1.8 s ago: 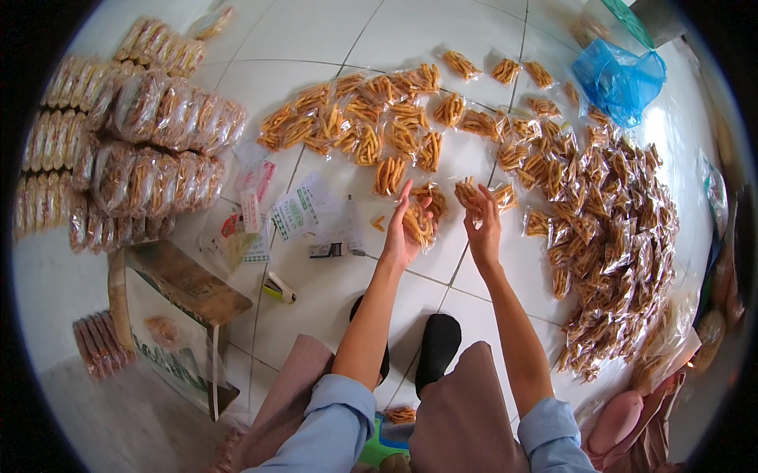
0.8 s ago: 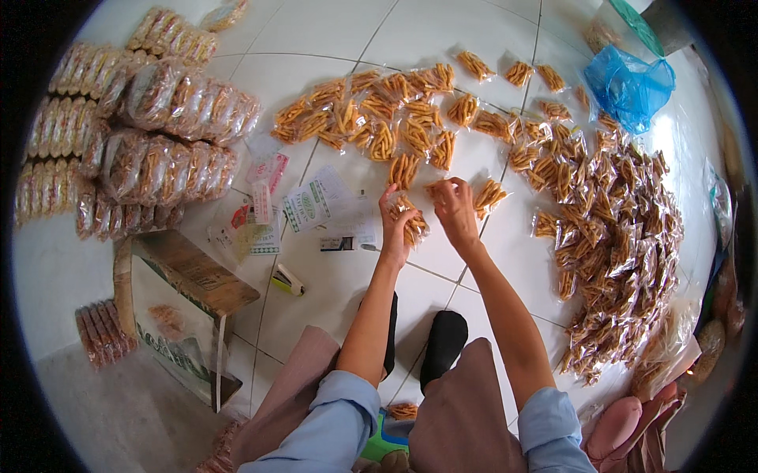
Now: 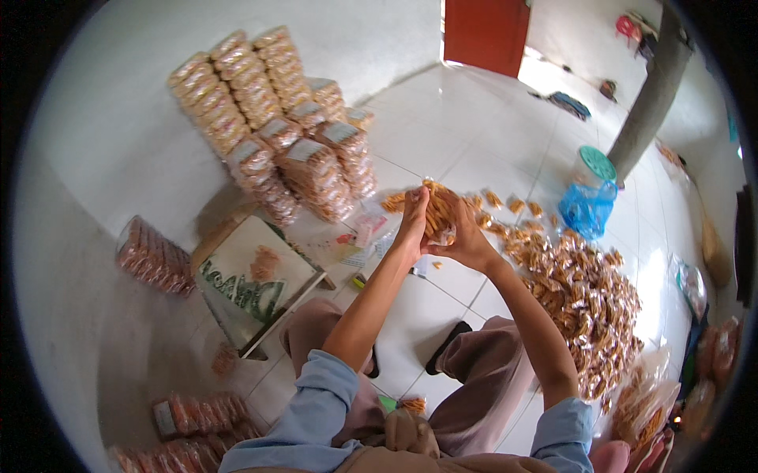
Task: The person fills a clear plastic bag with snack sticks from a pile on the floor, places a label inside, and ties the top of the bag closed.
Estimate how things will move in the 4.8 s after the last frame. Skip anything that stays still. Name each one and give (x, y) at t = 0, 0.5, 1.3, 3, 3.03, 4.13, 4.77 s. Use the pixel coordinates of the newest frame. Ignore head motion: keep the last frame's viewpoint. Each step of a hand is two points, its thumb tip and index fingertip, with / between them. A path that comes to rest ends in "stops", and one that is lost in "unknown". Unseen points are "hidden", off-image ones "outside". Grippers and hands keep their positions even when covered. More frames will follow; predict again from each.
small snack stick packet: (439, 216) (300, 259) (259, 306) (321, 301) (321, 300) (306, 301) (274, 294)
left hand: (427, 185)/(432, 187) (280, 239)/(279, 223) (231, 299)/(240, 293) (301, 309)/(298, 311) (301, 309)/(298, 312) (277, 312)/(273, 310) (279, 286)/(251, 288)
right hand: (430, 241)/(444, 194) (299, 278)/(301, 237) (264, 323)/(256, 291) (327, 315)/(325, 290) (327, 314)/(325, 289) (308, 310)/(312, 289) (284, 304)/(284, 291)

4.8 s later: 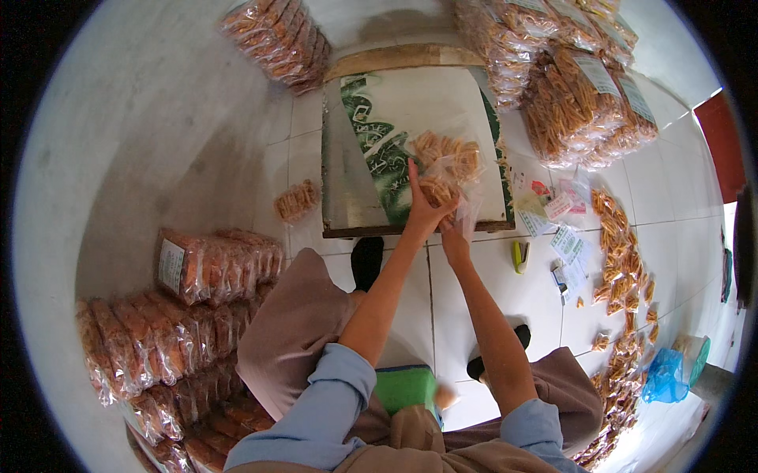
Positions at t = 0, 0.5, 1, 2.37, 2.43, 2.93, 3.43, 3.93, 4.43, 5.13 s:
clear plastic bag of snack packets: (450, 163) (448, 156) (449, 155) (455, 154) (453, 154) (460, 153) (459, 154) (452, 145) (460, 141) (458, 140)
small snack stick packet: (439, 192) (436, 188) (443, 186) (452, 176) (451, 176) (443, 174) (443, 166) hidden hidden hidden
left hand: (460, 195)/(414, 158) (435, 202)/(433, 177) (426, 150)/(401, 142) (426, 155)/(420, 148) (426, 157)/(422, 147) (445, 161)/(416, 146) (430, 176)/(412, 156) (440, 182)/(427, 168) (446, 165)/(427, 136) (652, 344)/(670, 313)
right hand: (440, 211)/(450, 193) (433, 200)/(453, 177) (433, 200)/(453, 172) (450, 185)/(459, 166) (449, 184)/(457, 164) (441, 187)/(458, 166) (427, 195)/(452, 163) (448, 170)/(459, 155) (449, 180)/(451, 157) (665, 399)/(674, 391)

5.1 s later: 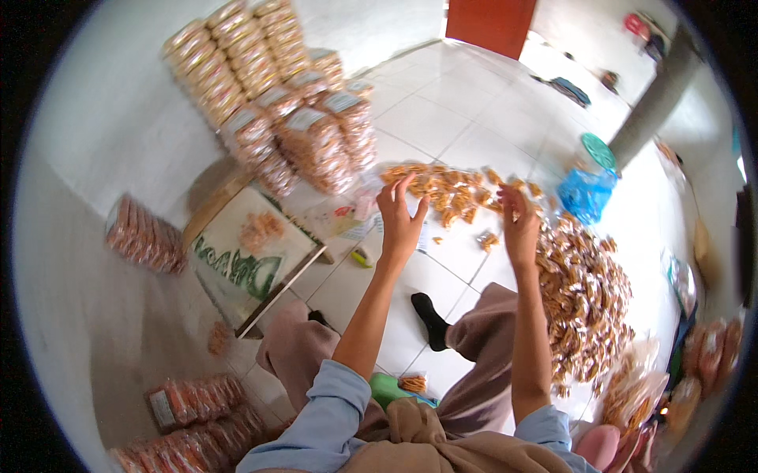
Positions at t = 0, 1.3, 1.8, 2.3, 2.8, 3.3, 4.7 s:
clear plastic bag of snack packets: (262, 229) (262, 229) (262, 229) (262, 229) (262, 229) (264, 233) (283, 239)
small snack stick packet: (488, 241) (487, 232) (462, 193) (301, 232) (343, 271) (307, 271) (293, 244)
left hand: (428, 199)/(411, 175) (481, 227)/(465, 219) (446, 178)/(433, 163) (279, 232)/(269, 222) (312, 278)/(279, 260) (293, 262)/(284, 247) (271, 218)/(264, 212)
right hand: (505, 199)/(503, 188) (495, 231)/(496, 228) (470, 196)/(462, 186) (302, 232)/(298, 222) (345, 273)/(348, 264) (308, 276)/(305, 262) (292, 251)/(292, 235)

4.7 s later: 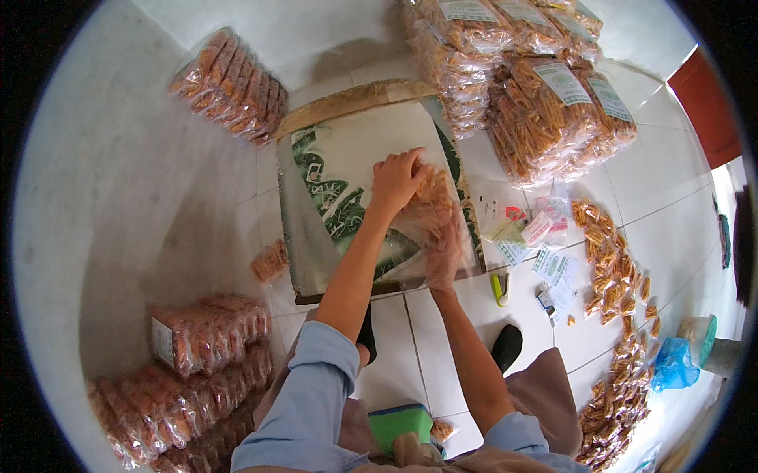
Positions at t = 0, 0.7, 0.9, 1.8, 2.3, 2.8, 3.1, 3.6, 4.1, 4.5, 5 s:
clear plastic bag of snack packets: (426, 201) (423, 208) (425, 207) (435, 211) (430, 213) (423, 215) (421, 214) (418, 217) (410, 217) (416, 217) (419, 211)
left hand: (429, 168)/(422, 150) (438, 189)/(432, 156) (443, 187)/(441, 156) (446, 179)/(435, 149) (443, 183)/(440, 161) (456, 200)/(452, 197) (460, 206)/(458, 201) (433, 175)/(428, 164) (398, 162)/(390, 153) (415, 169)/(407, 158) (384, 238)/(373, 227)
right hand: (433, 234)/(444, 210) (451, 271)/(455, 251) (453, 251)/(461, 225) (459, 230)/(464, 230) (455, 231)/(450, 216) (460, 236)/(467, 219) (452, 235)/(458, 209) (441, 225)/(450, 203) (445, 226)/(447, 202) (437, 226)/(436, 196) (420, 266)/(427, 244)

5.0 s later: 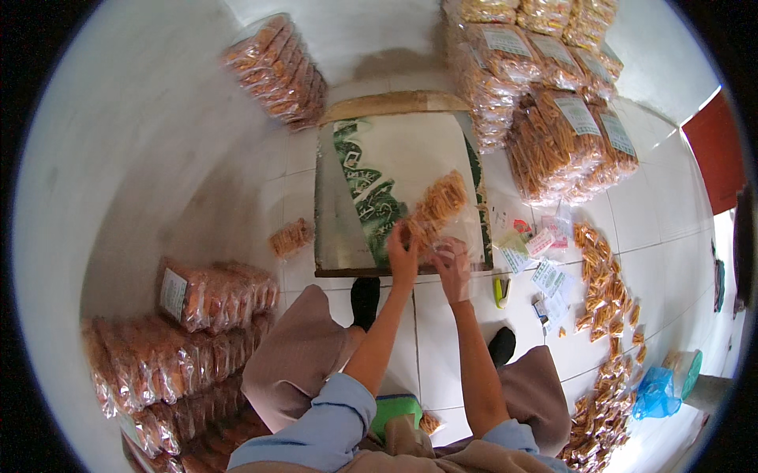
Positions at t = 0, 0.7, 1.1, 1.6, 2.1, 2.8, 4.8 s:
clear plastic bag of snack packets: (438, 210) (425, 200) (428, 201) (435, 200) (438, 196) (429, 199) (427, 190)
left hand: (406, 229)/(395, 218) (407, 234)/(391, 213) (405, 232)/(388, 217) (433, 183)/(398, 168) (440, 187)/(438, 166) unknown
right hand: (433, 259)/(442, 239) (413, 237)/(410, 229) (426, 244)/(420, 233) (439, 237)/(449, 225) (439, 237)/(446, 211) (437, 231)/(453, 209) (408, 234)/(405, 212)

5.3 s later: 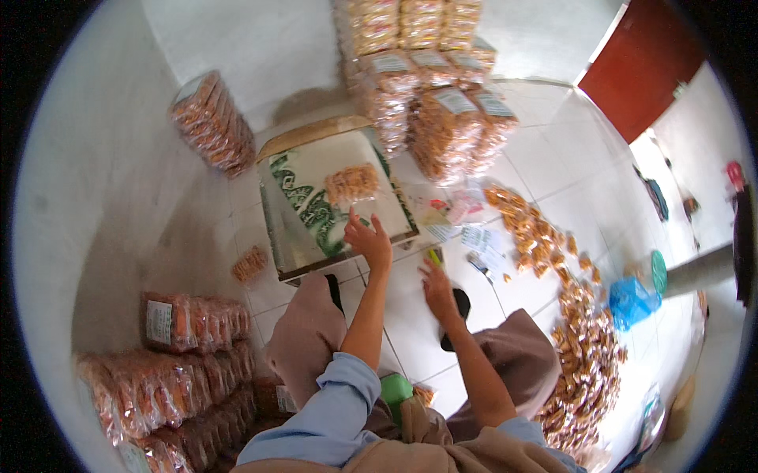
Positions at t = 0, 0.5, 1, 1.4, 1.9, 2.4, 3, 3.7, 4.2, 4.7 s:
small snack stick packet: hidden (530, 265) (530, 265) (523, 264) (504, 268) (514, 266) (510, 272) (545, 265) (546, 243) (434, 226)
small snack stick packet: hidden hidden (535, 259) (535, 259) (536, 259) (532, 281) (503, 279) hidden hidden hidden
left hand: (370, 214)/(347, 208) (553, 239)/(547, 212) (518, 257)/(513, 250) (501, 256)/(497, 254) (508, 254)/(503, 249) (513, 252)/(513, 250) (512, 261)/(504, 250) (545, 249)/(542, 238) (556, 226)/(543, 197) (444, 216)/(443, 171)
right hand: (425, 279)/(422, 265) (635, 315)/(637, 305) (538, 281)/(539, 280) (510, 271)/(521, 267) (532, 259)/(538, 252) (531, 287)/(538, 275) (536, 274)/(543, 265) (557, 257)/(555, 252) (562, 248)/(565, 229) (455, 245)/(459, 219)

